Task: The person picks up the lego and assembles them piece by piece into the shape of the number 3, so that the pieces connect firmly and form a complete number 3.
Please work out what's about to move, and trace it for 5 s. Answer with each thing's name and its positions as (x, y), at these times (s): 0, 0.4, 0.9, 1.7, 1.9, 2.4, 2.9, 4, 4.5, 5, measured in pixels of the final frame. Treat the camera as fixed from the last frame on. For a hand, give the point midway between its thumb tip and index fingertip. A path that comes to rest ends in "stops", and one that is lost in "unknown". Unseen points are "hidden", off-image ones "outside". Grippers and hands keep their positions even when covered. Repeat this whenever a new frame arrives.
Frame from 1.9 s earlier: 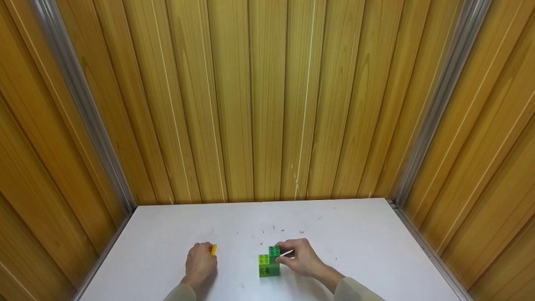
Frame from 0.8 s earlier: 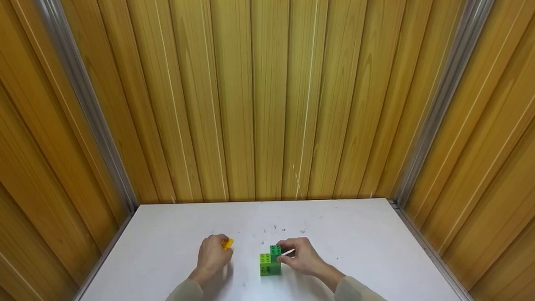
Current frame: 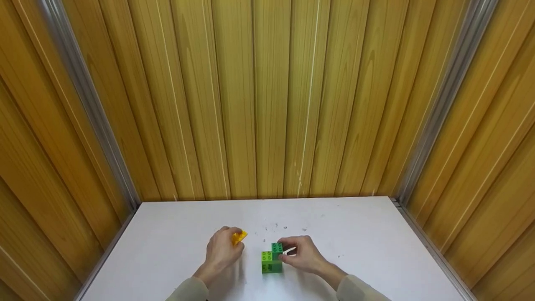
yellow lego plate: (240, 237) (246, 236) (253, 235) (265, 238) (267, 239) (270, 241) (272, 244) stops
left hand: (246, 241) (252, 239) (260, 238) (272, 241) (274, 241) (278, 244) (281, 248) stops
right hand: (281, 253) (281, 252) (280, 241) (278, 239) (277, 239) (279, 243) (282, 246) stops

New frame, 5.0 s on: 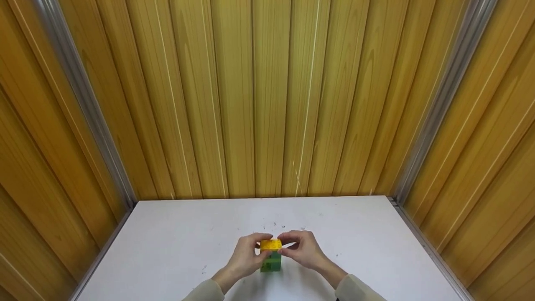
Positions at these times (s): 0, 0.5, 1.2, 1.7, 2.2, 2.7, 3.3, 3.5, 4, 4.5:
yellow lego plate: (271, 245) (270, 245) (271, 244) (271, 238) (272, 234) stops
green lego brick assembly: (272, 261) (271, 261) (272, 260) (271, 259) (273, 257) (273, 253) stops
left hand: (277, 247) (270, 251) (269, 254) (268, 247) (271, 245) stops

